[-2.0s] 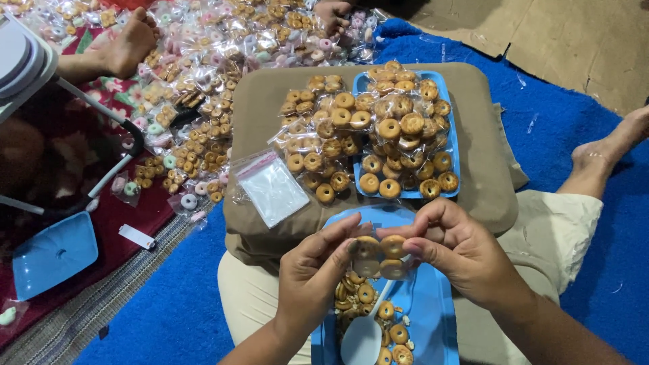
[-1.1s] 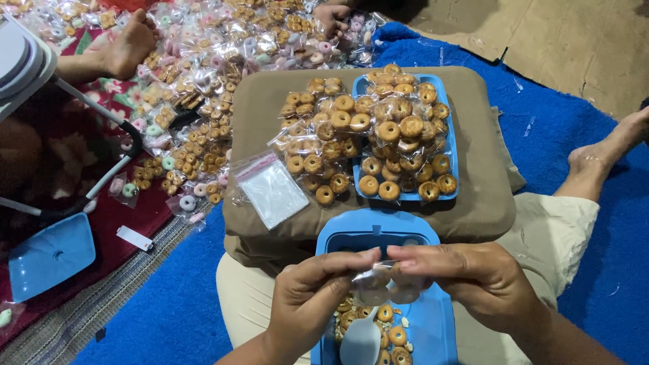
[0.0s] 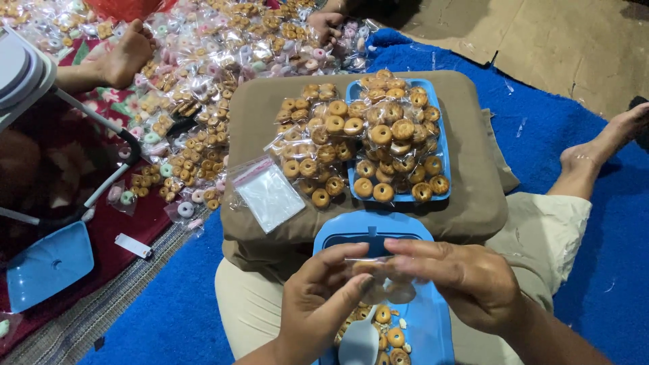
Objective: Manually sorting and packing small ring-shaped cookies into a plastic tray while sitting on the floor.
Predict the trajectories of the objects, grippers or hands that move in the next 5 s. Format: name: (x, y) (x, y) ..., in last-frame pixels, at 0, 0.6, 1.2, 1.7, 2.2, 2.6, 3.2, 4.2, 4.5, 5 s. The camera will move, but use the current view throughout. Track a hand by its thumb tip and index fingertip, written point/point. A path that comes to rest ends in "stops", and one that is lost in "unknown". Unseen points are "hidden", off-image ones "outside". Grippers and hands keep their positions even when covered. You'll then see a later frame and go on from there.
clear bag of ring cookies: (381, 279) (385, 282) (296, 107) stops
clear bag of ring cookies: hidden hidden hidden hidden (253, 179) (349, 249) (383, 286) (305, 265) (306, 271) (310, 270)
white plastic spoon: (368, 322) (368, 322) (368, 322) (371, 314) (420, 296) (403, 284) (417, 281) (400, 273) (394, 291) (427, 353)
left hand: (365, 281)/(364, 248) (359, 277)/(373, 262) (284, 97)/(288, 87) (256, 141)/(251, 131) (243, 158)/(238, 154) (330, 236)/(338, 224) (391, 296)/(386, 259) (300, 274)/(288, 261) (306, 279)/(293, 266) (310, 280)/(297, 267)
right hand: (439, 274)/(402, 256) (420, 270)/(412, 264) (407, 276)/(380, 259) (404, 270)/(397, 266) (463, 289)/(459, 277) (455, 273)/(453, 264) (412, 290)/(407, 276) (467, 275)/(470, 232) (453, 280)/(431, 272) (457, 316)/(445, 331)

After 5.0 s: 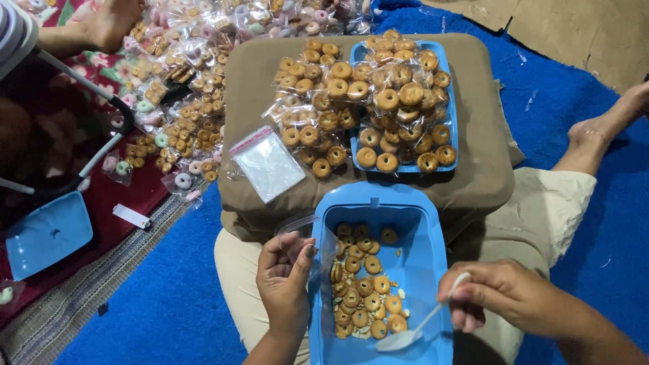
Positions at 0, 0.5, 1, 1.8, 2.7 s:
clear bag of ring cookies: (309, 241) (309, 242) (312, 242) (314, 242) (335, 245)
white plastic spoon: (424, 322) (432, 279) (417, 270) (408, 277) (451, 249)
left hand: (309, 251)/(295, 238) (310, 251)/(296, 237) (312, 251)/(298, 236) (313, 251)/(300, 236) (326, 254)/(318, 232)
right hand: (456, 287)/(443, 302) (479, 300)/(485, 302) (452, 286)/(450, 286) (446, 297)/(447, 303) (545, 259)/(530, 266)

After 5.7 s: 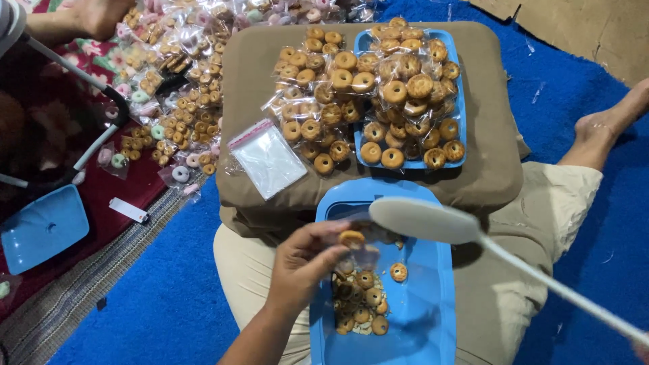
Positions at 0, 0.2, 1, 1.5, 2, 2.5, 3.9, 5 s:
clear bag of ring cookies: (355, 246) (342, 243) (327, 237) (323, 236) (331, 244) (320, 239) (355, 269) (368, 238)
white plastic spoon: hidden (476, 243) (400, 280) (415, 262) (424, 257) (427, 252) (482, 222) (420, 278)
left hand: (344, 249)/(344, 227) (320, 243)/(326, 230) (302, 227)/(308, 218) (310, 236)/(308, 200) (327, 257)/(304, 195) (318, 251)/(295, 194) (352, 279)/(347, 211) (378, 263)/(363, 199)

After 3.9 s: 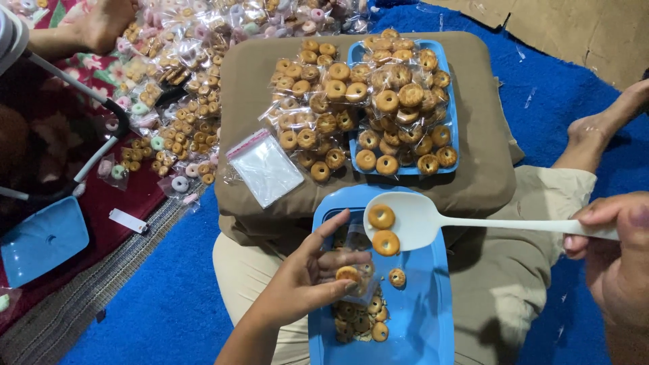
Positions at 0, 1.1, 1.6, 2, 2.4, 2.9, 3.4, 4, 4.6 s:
clear bag of ring cookies: (353, 272) (364, 241) (378, 248) (380, 242) (382, 238) (385, 240) (380, 242) (383, 244) (382, 254)
white plastic spoon: (477, 223) (418, 280) (401, 313) stops
left hand: (350, 282)/(344, 214) (375, 264)/(359, 202) (394, 270)/(377, 207) (371, 246)/(382, 226) (364, 239)/(379, 225) (382, 251)/(379, 227) (375, 248)/(378, 226) (360, 237)/(375, 223) (368, 247)/(374, 221)
right hand: (636, 209)/(590, 223) (476, 298)/(456, 266) (410, 249)/(406, 239) (407, 246)/(405, 235) (388, 256)/(391, 232) (387, 256)/(394, 223) (410, 240)/(405, 231) (415, 234)/(408, 230) (378, 234)/(376, 217)

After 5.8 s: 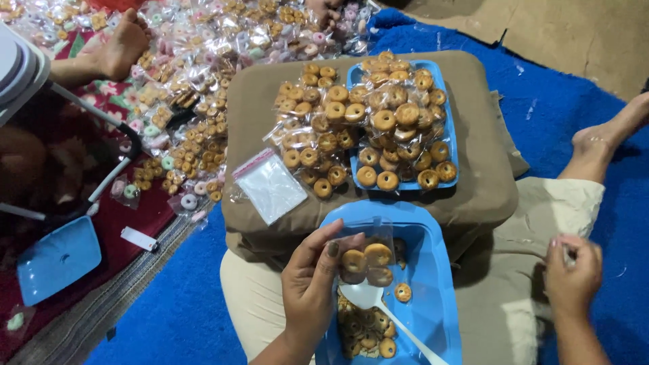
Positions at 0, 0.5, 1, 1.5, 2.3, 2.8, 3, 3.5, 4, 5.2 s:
clear bag of ring cookies: (366, 259) (380, 257) (383, 256) (385, 258) (388, 276) (398, 287) (399, 287) (392, 285) (389, 283) (290, 100)
left hand: (333, 247)/(340, 221) (350, 249)/(355, 218) (370, 268)/(348, 216) (355, 250)/(366, 227) (354, 269)/(370, 248) (355, 279)/(372, 278) (351, 281)/(373, 276) (367, 272)/(376, 258) (367, 272)/(377, 261) (254, 110)/(252, 101)
right hand: (554, 240)/(558, 239) (385, 266)/(386, 230) (406, 253)/(397, 225) (414, 242)/(406, 235) (432, 269)/(406, 251) (442, 286)/(418, 279) (442, 286)/(415, 278) (437, 294)/(407, 270) (424, 270)/(418, 266) (498, 247)/(493, 245)

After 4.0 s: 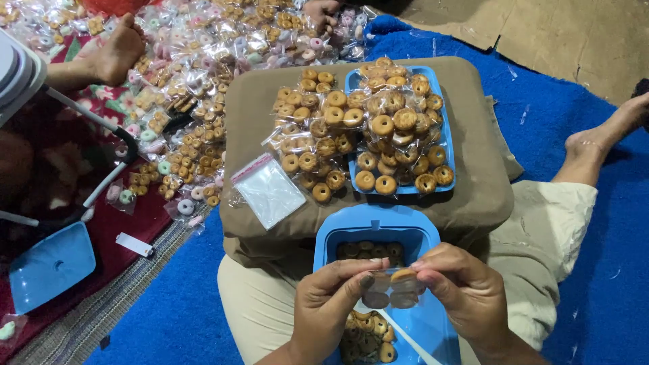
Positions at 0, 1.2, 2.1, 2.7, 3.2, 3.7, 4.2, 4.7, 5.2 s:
clear bag of ring cookies: (390, 287) (292, 106) stops
empty clear plastic bag: hidden (252, 180) (270, 193) (402, 275) (393, 272) (386, 247) (362, 251) (330, 253) (329, 253)
white plastic spoon: (396, 328) (396, 328) (396, 328) (396, 328) (396, 328) (396, 328) (396, 328) (412, 320) (438, 358)
left hand: (369, 277)/(378, 266) (255, 115)/(253, 107) (251, 175)/(244, 172) (406, 278)/(404, 268) (397, 287)/(391, 263) (364, 278)/(344, 231) (340, 266)/(336, 257) (319, 270)/(311, 263) (319, 271)/(311, 263)
right hand: (424, 275)/(418, 270) (496, 252)/(490, 250) (503, 248)/(498, 245) (421, 286)/(417, 260) (409, 262)/(405, 256) (439, 252)/(438, 246) (444, 312)/(427, 289) (473, 359)/(446, 339) (470, 317)/(472, 331)

